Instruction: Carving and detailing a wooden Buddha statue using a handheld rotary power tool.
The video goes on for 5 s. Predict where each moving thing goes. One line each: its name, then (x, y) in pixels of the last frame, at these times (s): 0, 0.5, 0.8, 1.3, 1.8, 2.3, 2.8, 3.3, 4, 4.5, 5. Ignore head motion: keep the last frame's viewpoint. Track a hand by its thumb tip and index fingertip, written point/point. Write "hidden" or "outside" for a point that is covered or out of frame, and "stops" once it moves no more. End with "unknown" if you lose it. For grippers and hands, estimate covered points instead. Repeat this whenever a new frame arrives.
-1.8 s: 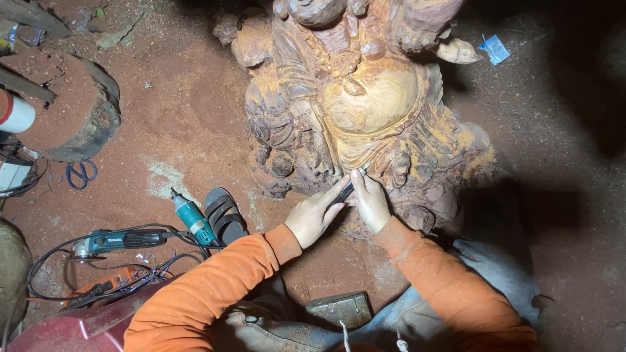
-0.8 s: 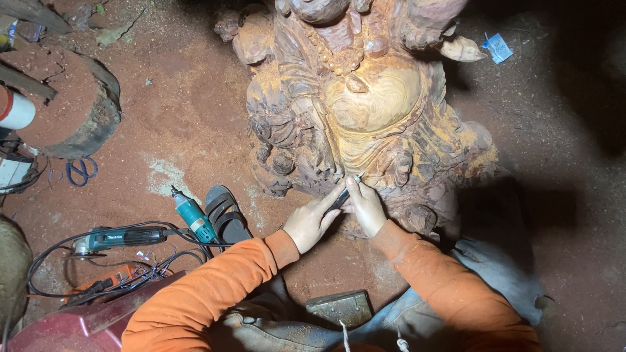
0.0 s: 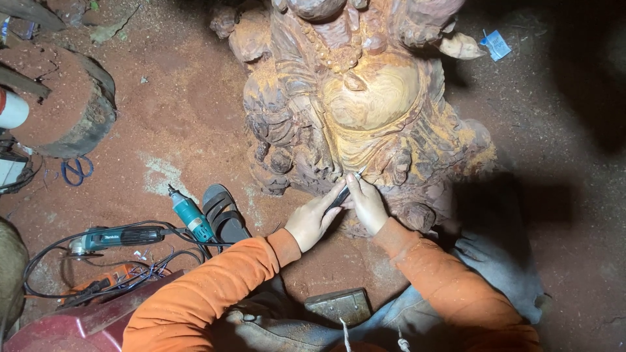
black handheld rotary carving tool: (340, 198) (339, 199) (338, 200) (340, 200) (347, 194) (341, 202) (352, 198) (353, 198) (353, 195) (347, 200) (346, 192)
left hand: (338, 210)/(344, 182) (335, 212)/(341, 185) (334, 213)/(340, 187) (336, 214)/(342, 187) (347, 205)/(352, 175) (339, 216)/(343, 187) (355, 211)/(356, 180) (354, 210)/(354, 179) (355, 206)/(356, 175) (349, 211)/(349, 181) (346, 202)/(353, 175)
right hand: (350, 173)/(341, 187) (350, 178)/(340, 187) (348, 179)/(338, 188) (349, 178)/(340, 191) (359, 171)/(350, 184) (349, 180)/(342, 193) (356, 179)/(356, 193) (360, 178)/(359, 192) (360, 177)/(358, 189) (356, 179)/(352, 190) (357, 174)/(349, 180)

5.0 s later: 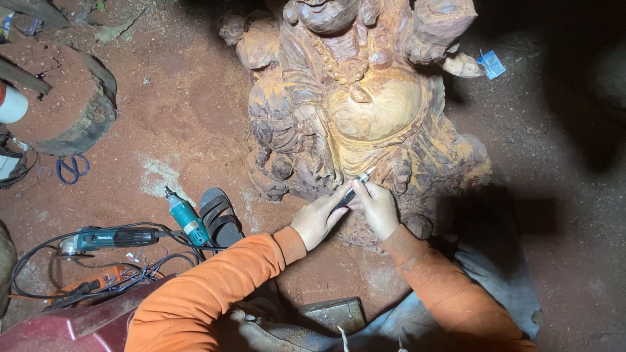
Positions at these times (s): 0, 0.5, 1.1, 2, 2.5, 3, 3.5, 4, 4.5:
black handheld rotary carving tool: (346, 198) (341, 205) (345, 199) (347, 211) (344, 216) (337, 227) (345, 226) (343, 220) (331, 225)
left hand: (346, 209)/(354, 183) (339, 219)/(344, 191) (340, 210)/(350, 187) (337, 227)/(348, 201) (337, 234)/(346, 208) (336, 260)/(333, 213) (340, 268)/(335, 207) (340, 252)/(335, 202) (331, 257)/(323, 209)
right hand: (357, 181)/(349, 188) (347, 188)/(343, 199) (357, 187)/(350, 188) (366, 195)/(357, 194) (362, 198)/(352, 199) (350, 204)/(344, 211) (360, 203)/(348, 208) (359, 196)/(351, 200) (344, 204)/(337, 213)

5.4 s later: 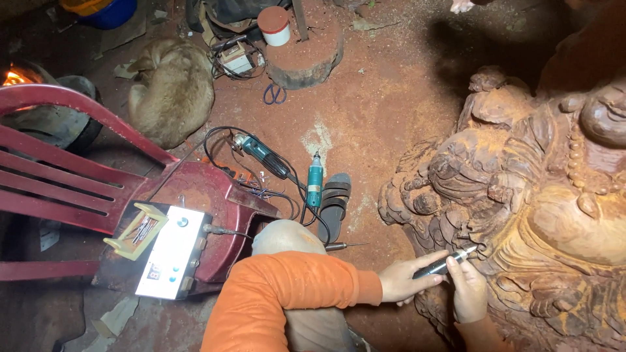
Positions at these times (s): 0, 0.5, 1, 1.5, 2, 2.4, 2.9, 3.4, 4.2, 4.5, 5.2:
black handheld rotary carving tool: (437, 266) (439, 265) (444, 268) (449, 269) (461, 274) (482, 282) (485, 281) (483, 284) (492, 284) (488, 279) (475, 276)
left hand: (438, 279)/(445, 250) (440, 277)/(448, 250) (447, 278)/(456, 252) (444, 283)/(454, 254) (454, 282)/(466, 261) (477, 289)/(491, 266) (484, 287)/(495, 264) (486, 290)/(501, 265) (493, 292)/(506, 266) (487, 289)/(496, 264) (474, 286)/(482, 262)
right hand: (451, 262)/(441, 260) (452, 262)/(443, 257) (459, 263)/(449, 260) (459, 268)/(451, 271) (462, 265)/(451, 271) (492, 272)/(478, 281) (495, 267)/(480, 280) (490, 273)/(476, 278) (503, 271)/(487, 282) (499, 263)/(485, 276) (482, 262)/(470, 272)

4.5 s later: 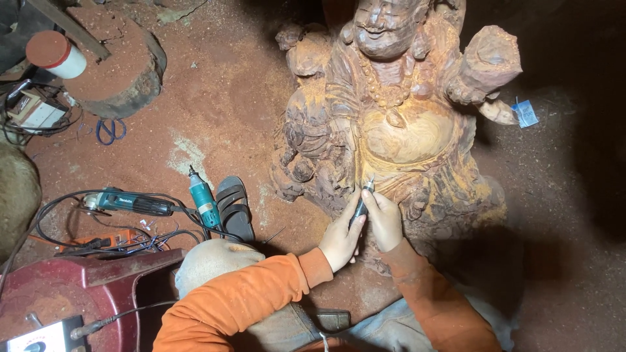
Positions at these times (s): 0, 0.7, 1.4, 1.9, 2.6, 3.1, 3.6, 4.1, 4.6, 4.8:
black handheld rotary carving tool: (360, 208) (352, 211) (345, 228) (355, 232) (358, 229) (359, 229) (362, 232) (358, 232) stops
left hand: (360, 218)/(360, 192) (351, 222)/(351, 197) (344, 237)/(340, 215) (354, 233)/(348, 208) (352, 223)/(347, 201) (355, 223)/(348, 200) (354, 230)/(346, 208) stops
right hand: (362, 191)/(359, 206) (352, 196)/(350, 209) (339, 217)/(341, 231) (345, 207)/(357, 219) (348, 204)/(358, 216) (350, 202)/(359, 213) (351, 209)/(365, 227) (349, 209)/(360, 226) stops

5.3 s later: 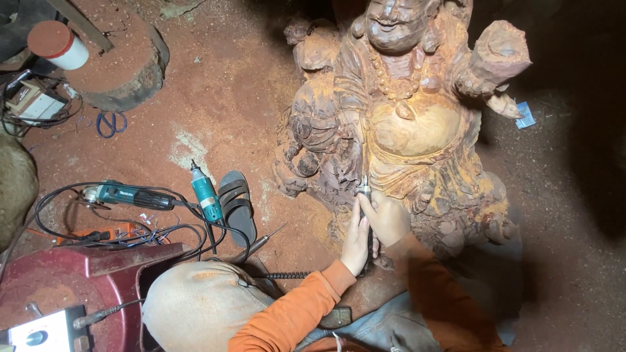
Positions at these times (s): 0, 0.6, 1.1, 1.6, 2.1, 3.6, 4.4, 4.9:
black handheld rotary carving tool: (367, 221) (363, 221) (339, 236) (330, 257) (327, 253) (365, 224) (363, 221) (354, 218)
left hand: (364, 218)/(358, 197) (360, 220)/(355, 199) (305, 287)/(311, 252) unknown
right hand: (359, 197)/(371, 213) (358, 200)/(359, 209) (342, 205)/(341, 214) (331, 227)/(329, 236) (330, 225)/(327, 234) (375, 208)/(368, 205) (375, 207)/(368, 202) (366, 205)/(358, 202)

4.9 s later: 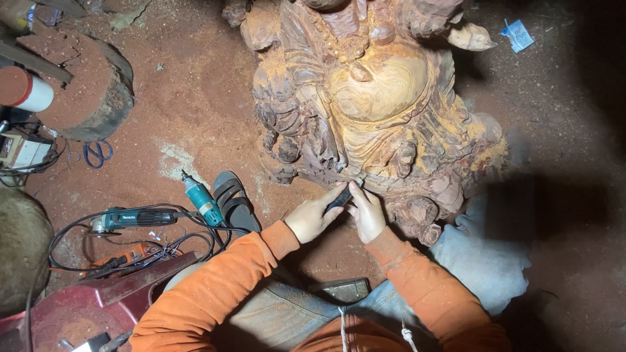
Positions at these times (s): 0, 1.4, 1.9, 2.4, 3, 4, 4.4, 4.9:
black handheld rotary carving tool: (340, 199) (344, 194) (334, 199) (324, 184) (332, 128) (334, 117) stops
left hand: (341, 210)/(346, 184) (340, 204)/(348, 181) (333, 214)/(338, 187) (330, 200)/(335, 169) (330, 139)/(340, 114) (331, 131)/(342, 103) stops
right hand: (350, 183)/(342, 180) (355, 180)/(346, 176) (342, 186)/(334, 187) (337, 171)/(330, 171) (348, 115)/(341, 116) (349, 103)/(342, 109) stops

